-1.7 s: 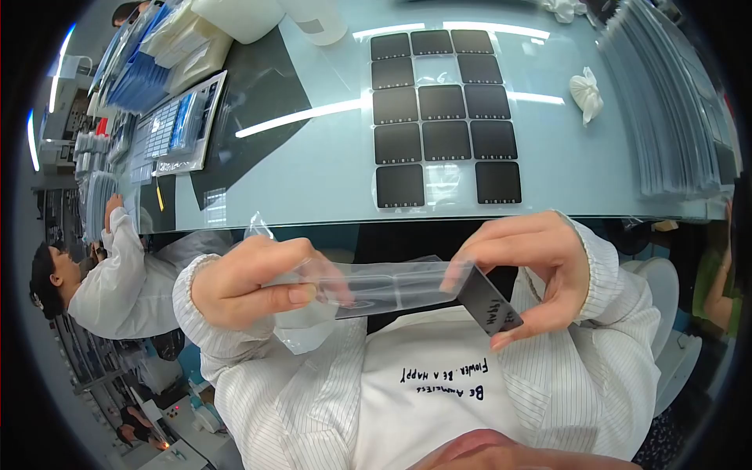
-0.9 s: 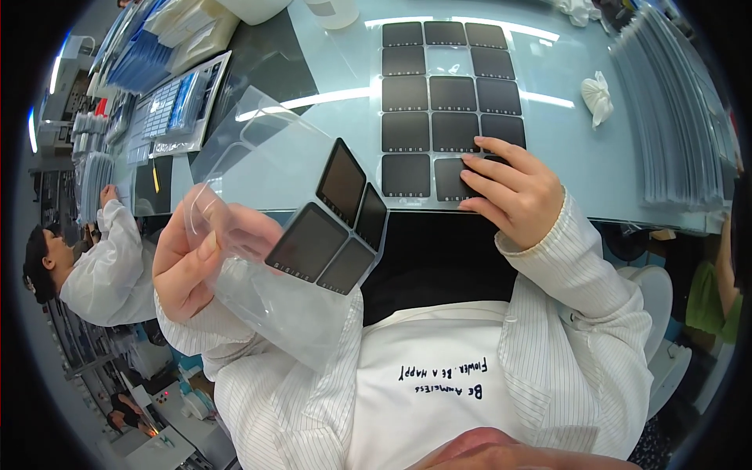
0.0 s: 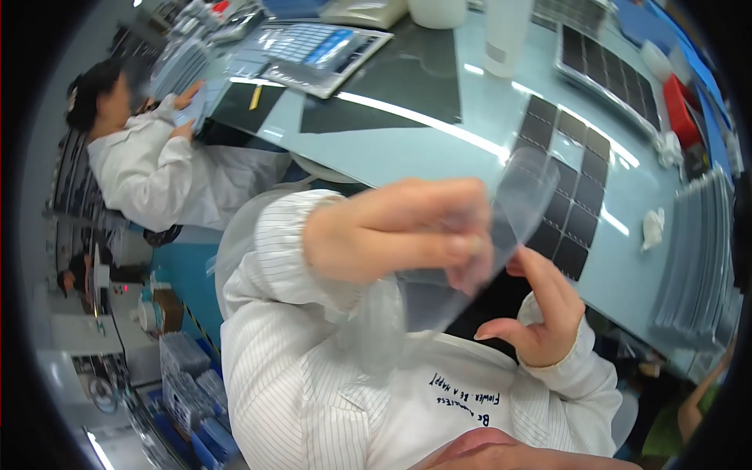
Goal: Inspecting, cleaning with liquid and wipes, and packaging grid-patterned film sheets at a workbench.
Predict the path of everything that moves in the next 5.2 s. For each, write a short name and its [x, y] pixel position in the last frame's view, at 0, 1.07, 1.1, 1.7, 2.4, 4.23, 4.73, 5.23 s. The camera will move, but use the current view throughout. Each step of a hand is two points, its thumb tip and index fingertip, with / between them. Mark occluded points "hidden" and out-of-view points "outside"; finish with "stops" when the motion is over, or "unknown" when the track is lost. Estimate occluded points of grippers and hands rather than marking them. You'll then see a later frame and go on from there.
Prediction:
clear film sheet with a few dark panels: [458, 258] [473, 258] [474, 258] [434, 79] [426, 87] stops
dark square panel: hidden [523, 294] [526, 292] [615, 225] [570, 149] stops
crumpled white wipe: [652, 228] [652, 228] [652, 228] [652, 228] [652, 228] [651, 224] [632, 212] [617, 160]
translucent squeeze bottle: [508, 33] [508, 33] [508, 33] [508, 33] [508, 33] [508, 33] [508, 33] [509, 16]
left hand: [469, 229]/[469, 234] [475, 218]/[463, 221] [475, 216]/[462, 218] [446, 37]/[467, 18] [447, 140]/[451, 105] [507, 193]/[517, 163] [498, 154]/[506, 136] [530, 53]/[484, 6]
right hand: [476, 338]/[518, 244] [508, 331]/[540, 250] [510, 331]/[543, 249] [604, 252]/[628, 201] [568, 165]/[571, 150] [644, 215]/[659, 207] [634, 215]/[641, 203] [615, 157]/[611, 149]

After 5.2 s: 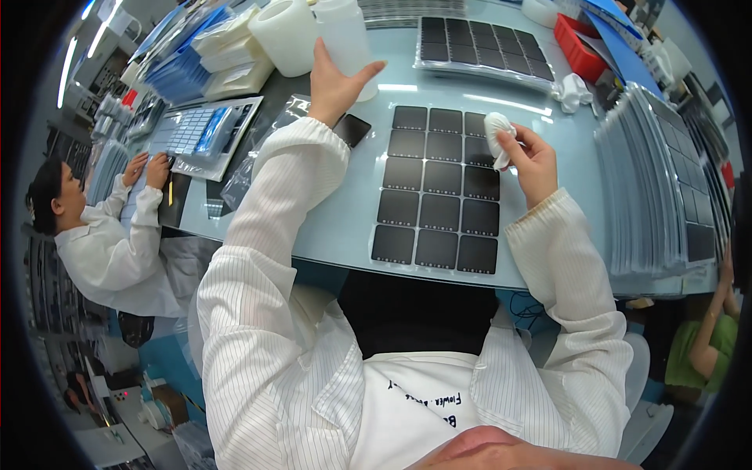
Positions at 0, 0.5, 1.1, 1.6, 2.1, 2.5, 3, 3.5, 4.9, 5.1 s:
crumpled white wipe: [498, 135] [504, 126] [493, 136] [489, 139] [493, 137] [510, 121] [494, 136] [410, 154] [401, 107] [380, 125]
translucent squeeze bottle: [347, 41] [402, 72] [396, 120] [390, 119] [391, 117] [398, 62] [360, 66] [363, 81] stops
left hand: [380, 68]/[328, 39] [388, 104]/[377, 53] [362, 134]/[395, 94] [358, 124]/[396, 93] [362, 123]/[396, 91] [399, 93]/[390, 44] [357, 90]/[335, 62] [360, 234]/[377, 200] [360, 238]/[376, 214] [361, 236]/[376, 214]
right hand: [500, 131]/[497, 124] [517, 122]/[499, 120] [507, 124]/[481, 123] [503, 127]/[478, 127] [507, 125]/[480, 125] [531, 114]/[503, 107] [506, 130]/[496, 124] [429, 170]/[425, 150] [411, 132]/[413, 114] [395, 128]/[400, 112]

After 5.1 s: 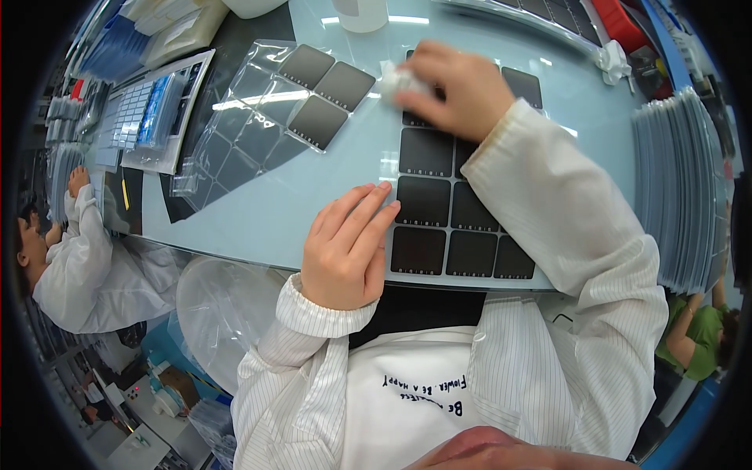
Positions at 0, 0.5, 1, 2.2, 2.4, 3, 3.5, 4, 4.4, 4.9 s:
crumpled white wipe: [402, 82] [438, 97] [412, 213] [540, 203] [497, 260] [471, 259] [547, 99] [519, 90] [495, 109] [523, 55]
left hand: [372, 233]/[392, 204] [368, 229]/[389, 199] [345, 210]/[343, 161] [376, 222]/[390, 180] [372, 224]/[386, 182] [370, 230]/[383, 185] [374, 233]/[388, 184] stops
right hand: [411, 77]/[415, 54] [449, 110]/[453, 87] [426, 203]/[426, 173] [524, 205]/[529, 179] [508, 253]/[509, 227] [489, 238]/[483, 212] [529, 118]/[533, 96] [516, 103]/[521, 83] [498, 114]/[505, 92] [498, 65]/[511, 51]

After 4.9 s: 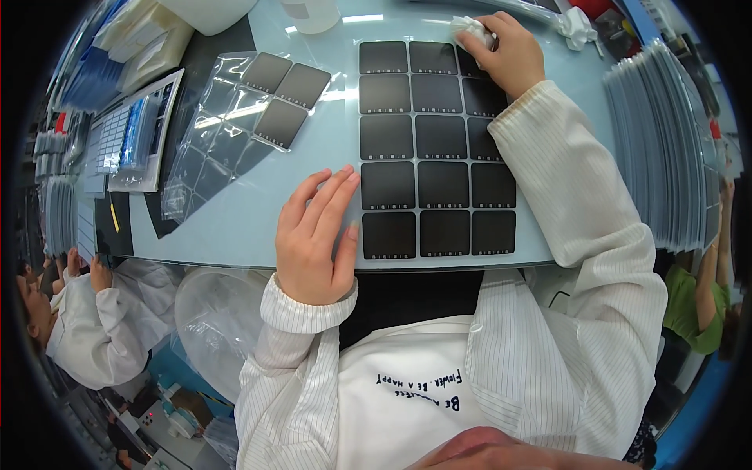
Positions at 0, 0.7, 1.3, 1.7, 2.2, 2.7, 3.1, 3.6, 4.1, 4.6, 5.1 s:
dark square panel: [445, 233] [445, 233] [445, 233] [445, 233] [445, 233] [445, 233] [437, 224] [446, 277] [448, 292] [448, 300] [439, 311]
dark square panel: [436, 93] [436, 93] [436, 93] [436, 93] [436, 93] [436, 93] [432, 93] [450, 125] [452, 136] [454, 143] [452, 149]
film sheet with full grid of dark panels: [439, 137] [439, 137] [439, 137] [439, 137] [439, 137] [439, 137] [434, 134] [449, 170] [453, 183] [452, 189] [448, 200]
crumpled white wipe: [471, 31] [500, 44] [501, 148] [521, 191] [585, 130] [586, 144] stops
right hand: [450, 45]/[463, 30] [497, 51]/[507, 37] [494, 179]/[493, 155] [511, 209]/[514, 186] [588, 130]/[601, 114] [557, 155]/[537, 141] [501, 119]/[499, 125] [539, 152]/[526, 160] [549, 163]/[534, 172] [553, 173]/[538, 178] [554, 195]/[537, 194]

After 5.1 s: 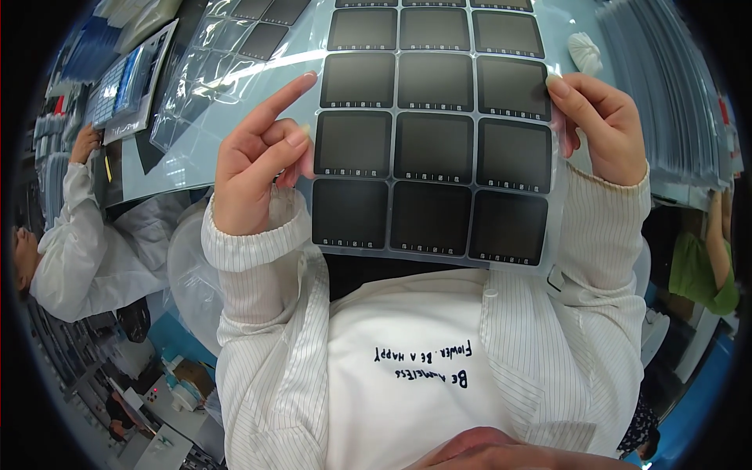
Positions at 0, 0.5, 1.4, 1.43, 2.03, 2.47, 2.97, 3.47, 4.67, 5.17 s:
dark square panel: [430, 217] [424, 227] [424, 220] [427, 217] [449, 166] [443, 168] hidden hidden hidden hidden
film sheet with full grid of dark panels: [435, 81] [433, 89] [430, 90] [429, 86] [436, 66] [437, 68] [667, 74] [694, 84] hidden hidden
film sheet with full grid of dark panels: hidden hidden hidden hidden hidden hidden outside outside outside [407, 143]
left hand: [303, 136]/[307, 82] [298, 147]/[301, 90] [307, 143]/[312, 91] [308, 140]/[314, 90] [341, 108]/[341, 64] [356, 128]/[347, 67] [341, 123]/[348, 90] [339, 127]/[348, 97] [354, 122]/[363, 102] [331, 97]/[338, 63]
right hand: [560, 90]/[541, 94] [559, 105]/[542, 108] [551, 95]/[538, 103] [551, 91]/[537, 98] [538, 55]/[521, 55] [482, 206]/[507, 128] unknown

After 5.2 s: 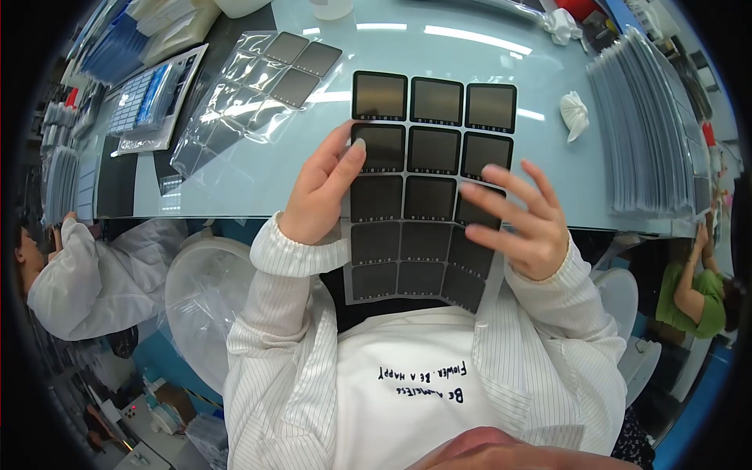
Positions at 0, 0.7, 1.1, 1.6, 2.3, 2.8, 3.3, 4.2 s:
film sheet with full grid of dark panels: [429, 197] [435, 197] [464, 221] [478, 244] [457, 242] [487, 268] [491, 283] [451, 234]
dark square panel: [436, 101] [450, 124] [480, 142] [491, 156] [457, 185] [449, 220] [443, 232] [393, 239]
left hand: [360, 150]/[363, 118] [350, 177]/[326, 124] [370, 210]/[337, 141] [370, 227]/[325, 151] [424, 226]/[401, 143] [464, 259]/[447, 165] [460, 260]/[444, 192] [428, 232]/[409, 163]
right hand: [494, 238]/[476, 227] [538, 163]/[527, 159] [563, 178]/[554, 173] [577, 204]/[571, 190] [505, 240]/[490, 213] [485, 275]/[465, 242] [478, 281]/[455, 242] [504, 223]/[484, 171]

